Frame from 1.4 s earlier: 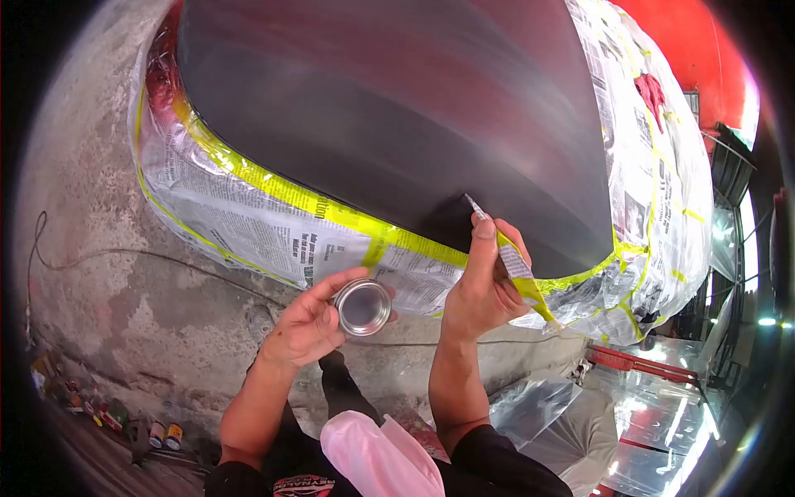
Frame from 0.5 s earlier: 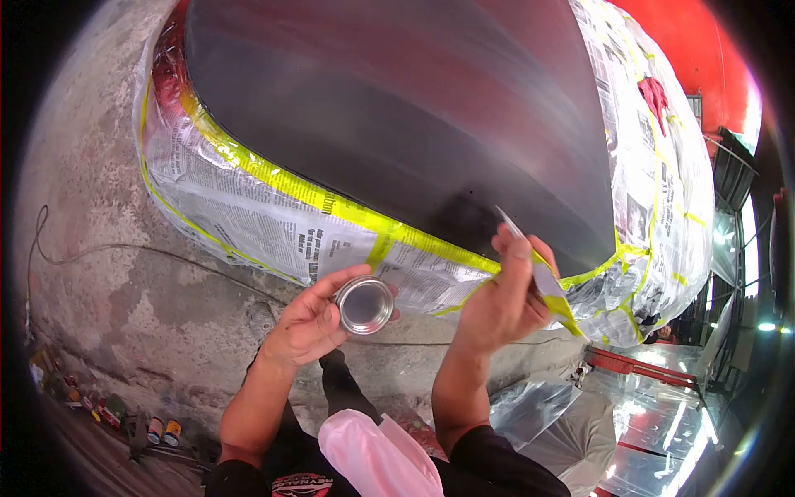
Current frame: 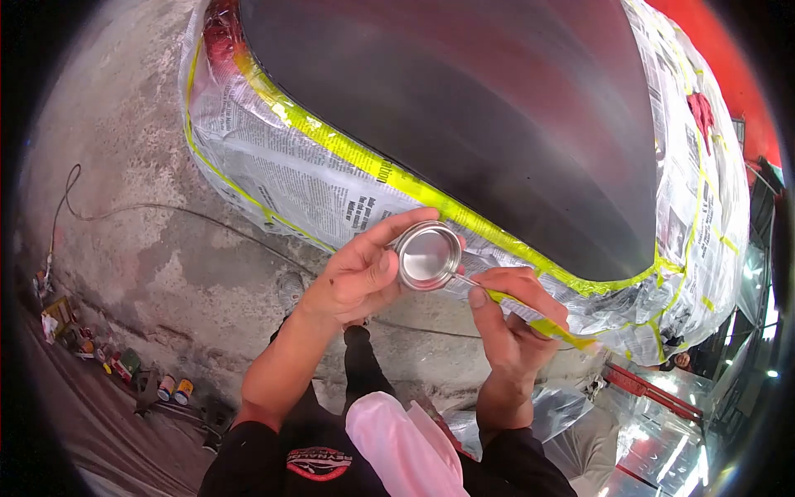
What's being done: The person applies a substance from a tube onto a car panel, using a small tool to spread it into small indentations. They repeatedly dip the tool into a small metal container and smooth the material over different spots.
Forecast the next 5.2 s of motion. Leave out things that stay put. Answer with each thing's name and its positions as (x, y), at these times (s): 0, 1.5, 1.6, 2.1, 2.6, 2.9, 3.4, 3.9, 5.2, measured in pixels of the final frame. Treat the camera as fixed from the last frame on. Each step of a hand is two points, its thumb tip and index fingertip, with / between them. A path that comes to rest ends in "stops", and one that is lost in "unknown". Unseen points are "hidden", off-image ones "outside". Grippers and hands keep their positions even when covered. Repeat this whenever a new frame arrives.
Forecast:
small round metal container: (427, 256) (442, 292) (441, 292) (435, 291) (429, 291) (423, 286) (426, 280) hidden (512, 277)
pointed newspaper and yellow tape applicator: (522, 309) (629, 176) (629, 176) (629, 177) (648, 191) (628, 166) (623, 165) (621, 164) (603, 342)
left hand: (390, 249)/(433, 203) (414, 291)/(449, 247) (412, 290)/(449, 247) unknown
right hand: (477, 292)/(485, 279) (593, 162)/(596, 154) (594, 161)/(598, 151) (600, 156)/(597, 156) (635, 175)/(633, 163) (591, 150)/(591, 140) (585, 151)/(588, 143) (583, 149)/(586, 141) (557, 328)/(577, 312)

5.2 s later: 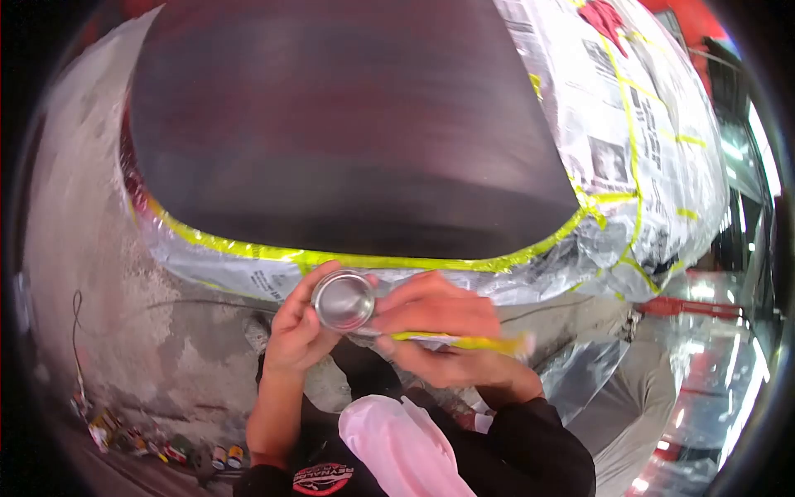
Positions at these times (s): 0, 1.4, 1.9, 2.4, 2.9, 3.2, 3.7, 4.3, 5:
small round metal container: (344, 302) hidden hidden (337, 303) (337, 301) (331, 295) (315, 288) (315, 305) (303, 315)
pointed newspaper and yellow tape applicator: (445, 339) (532, 183) (517, 180) (515, 179) (534, 182) (581, 249) (397, 311) (407, 306) (394, 200)
right hand: (386, 337)/(382, 323) (494, 176)/(496, 164) (481, 173)/(483, 165) (478, 175)/(479, 164) (499, 175)/(499, 165) (548, 238)/(551, 215) (360, 300)/(356, 286) (364, 318)/(364, 301) (354, 192)/(362, 178)

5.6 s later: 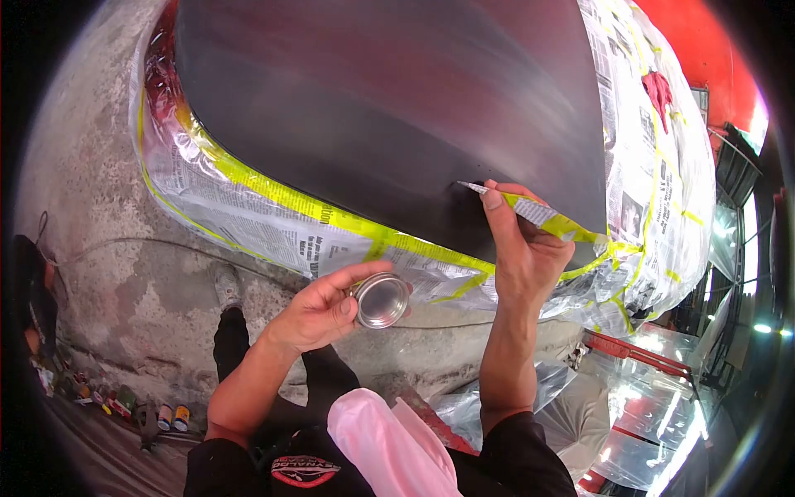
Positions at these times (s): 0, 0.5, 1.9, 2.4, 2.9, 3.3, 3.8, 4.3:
small round metal container: (380, 301) (379, 301) (376, 278) (323, 271) (349, 270) (359, 273) (348, 295) (343, 327)
pointed newspaper and yellow tape applicator: (534, 211) (531, 210) (515, 321) (448, 332) (455, 332) (441, 321) (476, 335) (486, 269)
left hand: (354, 298)/(389, 258) (351, 298)/(385, 258) (350, 282)/(383, 241) (294, 277)/(335, 229) (314, 265)/(357, 221) (323, 265)/(369, 225) (318, 285)/(362, 253) (320, 322)/(355, 296)
right hand: (494, 190)/(499, 181) (491, 189)/(497, 180) (474, 308)/(483, 294) (398, 315)/(405, 297) (403, 307)/(411, 297) (407, 301)/(413, 291) (423, 305)/(436, 292) (454, 239)/(470, 228)

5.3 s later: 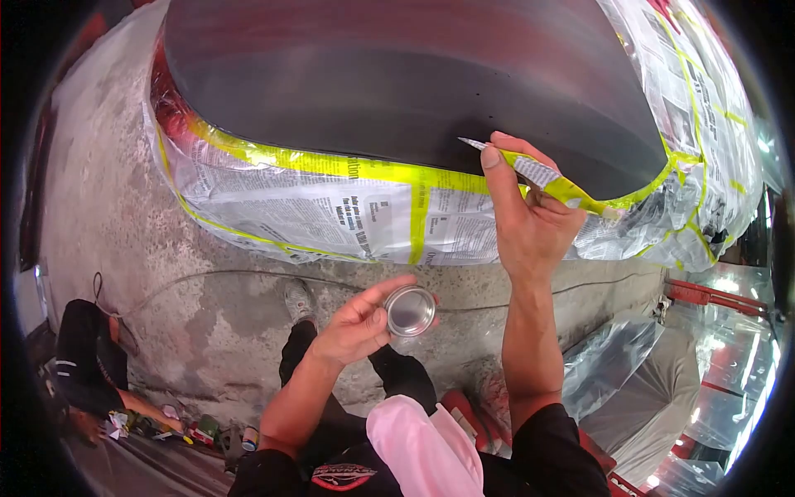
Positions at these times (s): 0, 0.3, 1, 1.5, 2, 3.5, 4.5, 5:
small round metal container: (409, 311) (408, 308) (407, 309) (425, 303) (404, 286) (251, 205) (203, 214) (197, 210)
pointed newspaper and yellow tape applicator: (537, 174) (535, 172) (577, 211) (589, 278) (527, 304) (339, 195) (258, 49) (256, 51)
left hand: (383, 310)/(414, 273) (380, 308)/(412, 271) (378, 308)/(411, 270) (394, 303)/(423, 263) (368, 287)/(403, 236) (205, 206)/(262, 157) (185, 213)/(223, 179) (179, 209)/(216, 176)

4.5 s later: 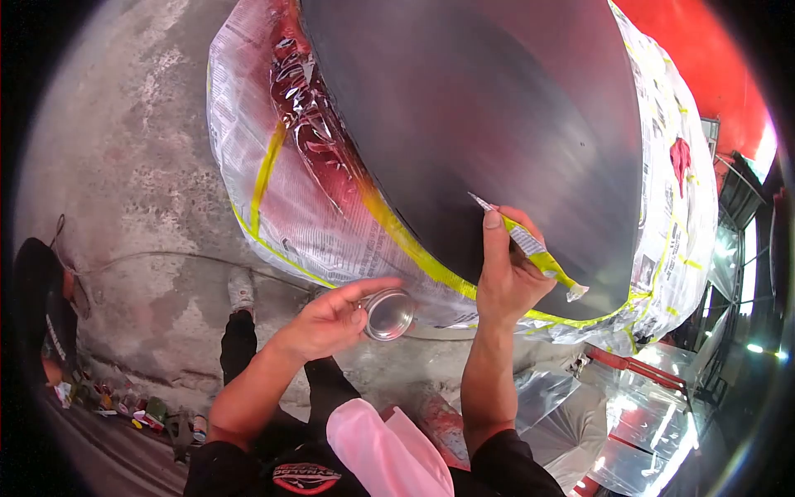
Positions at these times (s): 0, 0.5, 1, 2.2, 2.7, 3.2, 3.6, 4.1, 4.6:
small round metal container: (388, 314) (383, 310) (385, 310) (406, 293) (436, 292) (443, 323) (434, 328) (426, 330) (426, 331)
pointed newspaper and yellow tape applicator: (527, 242) (522, 240) hidden (529, 329) (513, 336) (560, 273) (555, 270) (553, 268) (573, 277)
left hand: (368, 310)/(398, 279) (362, 305)/(394, 274) (363, 306)/(394, 276) (383, 290)/(413, 252) (414, 288)/(437, 248) (422, 319)/(449, 288) (416, 325)/(443, 292) (406, 326)/(433, 295) (405, 328)/(434, 294)

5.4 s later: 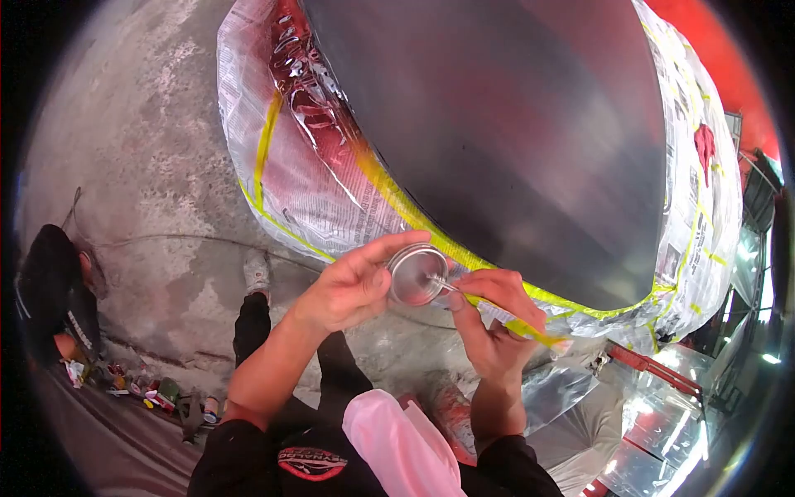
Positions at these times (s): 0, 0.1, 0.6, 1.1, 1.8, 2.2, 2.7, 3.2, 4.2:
small round metal container: (417, 275) (408, 273) (318, 257) (311, 253) (314, 253) (313, 254) (313, 254) hidden hidden
pointed newspaper and yellow tape applicator: (497, 312) (510, 313) (510, 243) (504, 214) (502, 210) (503, 210) (508, 198) stops
left hand: (389, 268)/(427, 229) (381, 267)/(419, 229) (284, 254)/(334, 217) stops
right hand: (459, 293)/(467, 286) (456, 295)/(466, 285) (470, 209)/(483, 199) (465, 182)/(476, 173) (464, 179)/(475, 171) (465, 177)/(475, 171) (469, 168)/(484, 160) (460, 163)/(471, 158) (465, 161)/(478, 157)

